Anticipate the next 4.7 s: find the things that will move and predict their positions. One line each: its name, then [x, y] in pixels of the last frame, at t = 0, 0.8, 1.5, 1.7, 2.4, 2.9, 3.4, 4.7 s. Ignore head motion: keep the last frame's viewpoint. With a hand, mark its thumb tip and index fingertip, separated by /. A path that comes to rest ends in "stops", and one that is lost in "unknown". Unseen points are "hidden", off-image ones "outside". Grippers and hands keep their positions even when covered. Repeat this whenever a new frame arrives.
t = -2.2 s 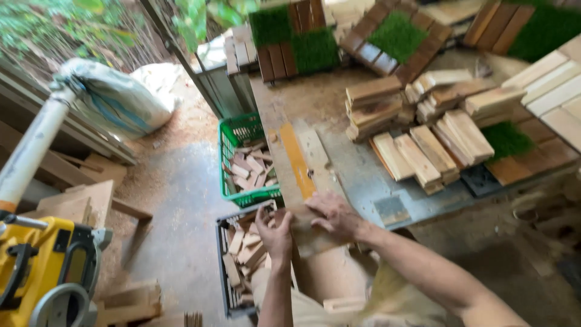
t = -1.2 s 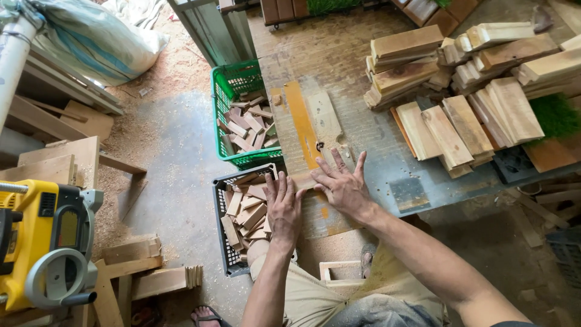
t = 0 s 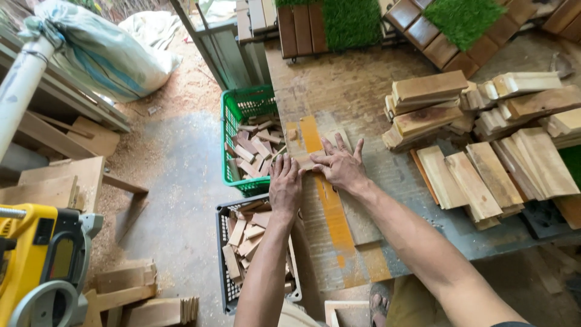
short wooden slat: [306, 162] [319, 166] [262, 135] hidden hidden hidden hidden hidden
tan wooden slat: [471, 185] [471, 185] [471, 185] [471, 185] [469, 206] [334, 246] [315, 238] [312, 183]
left hand: [306, 170]/[295, 158] [318, 178]/[312, 172] [253, 133]/[250, 137] [307, 133]/[298, 126] [434, 188]/[428, 167] [309, 234]/[294, 222] [294, 228]/[279, 219] [311, 193]/[301, 182]
right hand: [313, 166]/[310, 158] [330, 172]/[329, 145] [350, 202]/[346, 191] [390, 198]/[387, 187] [453, 226]/[470, 213] [344, 233]/[343, 218] [323, 238]/[330, 216] [321, 186]/[325, 174]

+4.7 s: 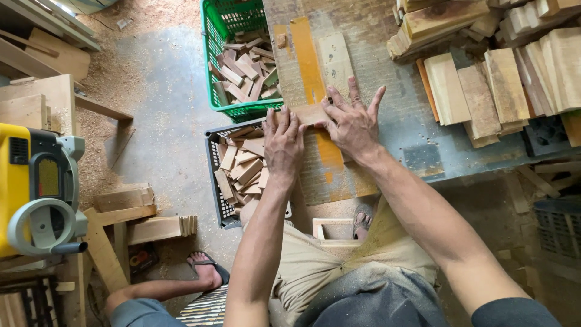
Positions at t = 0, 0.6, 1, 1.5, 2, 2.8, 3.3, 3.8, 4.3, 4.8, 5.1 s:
tan wooden slat: [309, 114] [308, 101] [305, 92] [305, 87] [309, 94] [302, 170] [310, 164] [307, 132] [304, 113] [303, 99] [302, 92]
left hand: [307, 126]/[296, 113] [308, 115]/[296, 102] [304, 107]/[294, 93] [303, 98]/[292, 85] [307, 100]/[287, 78] [299, 156]/[270, 157] [309, 159]/[300, 144] [305, 136]/[295, 122] [304, 122]/[294, 109] [303, 113]/[293, 100] [302, 107]/[292, 93]
right hand: [318, 118]/[324, 104] [316, 109]/[323, 93] [315, 101]/[319, 83] [314, 93]/[318, 75] [319, 94]/[319, 77] [319, 164]/[317, 146] [320, 157]/[321, 138] [317, 133]/[319, 114] [316, 118]/[317, 103] [316, 106]/[313, 91] [317, 100]/[313, 87]

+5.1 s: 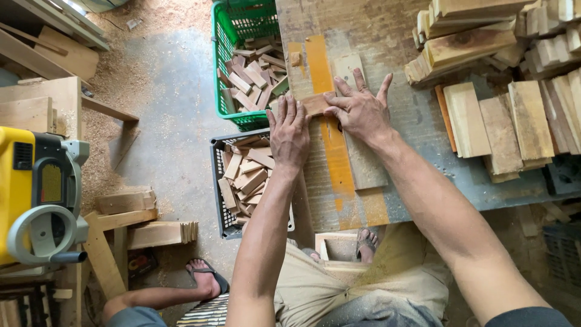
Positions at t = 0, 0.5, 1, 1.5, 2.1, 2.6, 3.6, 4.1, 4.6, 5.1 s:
tan wooden slat: [314, 105] [315, 95] [329, 145] [289, 124] hidden hidden hidden hidden hidden hidden
pale wooden slat: [468, 119] [468, 119] [468, 119] [468, 119] [468, 119] [492, 148] [327, 210] [330, 181] [325, 146] [323, 125]
left hand: [311, 116]/[302, 102] [312, 104]/[303, 89] [314, 135]/[315, 145] [262, 125]/[264, 125] [421, 114]/[422, 91] [420, 113]/[419, 92] [300, 183]/[287, 174] [318, 175]/[311, 160] [310, 147]/[306, 135] [309, 132]/[305, 120]
right hand: [326, 110]/[323, 97] [330, 99]/[325, 90] [350, 141]/[342, 123] [386, 143]/[377, 134] [443, 161]/[463, 148] [442, 160]/[456, 146] [331, 202]/[340, 177] [333, 170]/[338, 150] [329, 145]/[334, 124] [327, 127]/[333, 110]

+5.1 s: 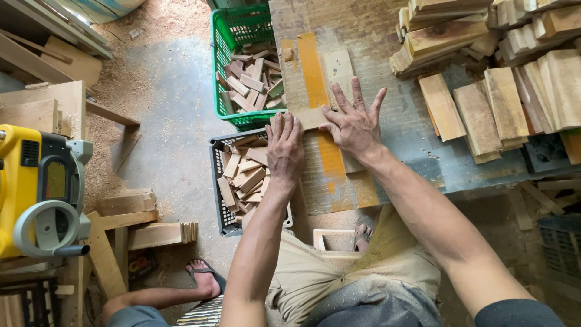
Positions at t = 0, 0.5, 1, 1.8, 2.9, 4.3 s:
pale wooden slat: [310, 119] [308, 105] [308, 87] [309, 150] [307, 131] [304, 95]
left hand: [302, 130]/[297, 119] [300, 118]/[296, 106] [300, 97]/[293, 83] [295, 153]/[268, 141] [304, 144]/[298, 133] [300, 106]/[294, 95]
right hand: [319, 125]/[324, 109] [318, 110]/[323, 96] [320, 94]/[320, 78] [324, 167]/[324, 142] [316, 139]/[317, 123] [316, 100]/[311, 86]

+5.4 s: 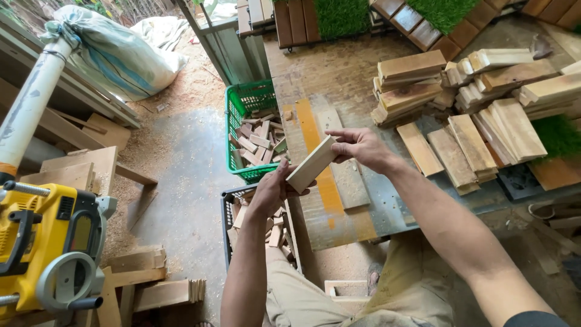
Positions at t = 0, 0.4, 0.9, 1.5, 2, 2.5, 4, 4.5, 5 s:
pale wooden slat: [312, 163] [281, 141] [272, 141] [264, 140] stops
light brown wooden slat: [419, 149] [419, 149] [419, 149] [421, 166] [342, 203] [315, 206] [315, 151] [312, 138] [313, 130]
left hand: [286, 158]/[306, 166] [274, 156]/[275, 152] [358, 132]/[351, 123] [397, 154]/[389, 144] [316, 199]/[308, 189] [301, 209]/[292, 209] [311, 162]/[306, 153] [308, 149]/[304, 140] [307, 140]/[304, 132]
right hand: [333, 148]/[328, 132] [324, 136]/[319, 123] [424, 174]/[429, 160] [432, 184]/[437, 180] [359, 215]/[359, 194] [330, 211]/[335, 195] [322, 158]/[326, 147] [322, 143]/[321, 134] [321, 134]/[321, 124]

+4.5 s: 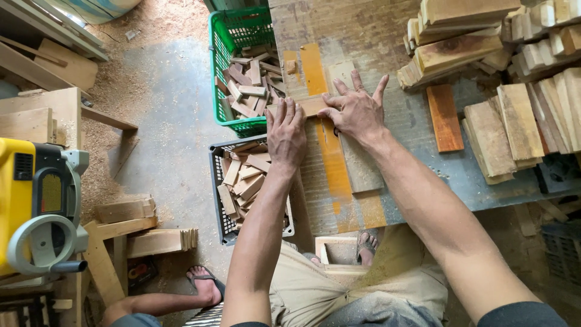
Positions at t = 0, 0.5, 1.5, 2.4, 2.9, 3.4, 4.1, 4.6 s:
light brown wooden slat: [310, 106] [312, 94] [309, 171] [311, 145] [309, 116] [306, 93] [311, 80] [327, 129]
left hand: [305, 116]/[301, 104] [304, 102]/[300, 91] [303, 178]/[279, 170] [306, 155]/[301, 141] [304, 128]/[299, 113] [301, 105]/[296, 91] [303, 95]/[304, 87] [307, 127]/[307, 113]
right hand: [322, 111]/[322, 97] [322, 98]/[322, 84] [324, 183]/[324, 165] [319, 152]/[322, 137] [318, 123]/[317, 110] [318, 100]/[315, 90] [357, 100]/[336, 76] [353, 113]/[352, 102]

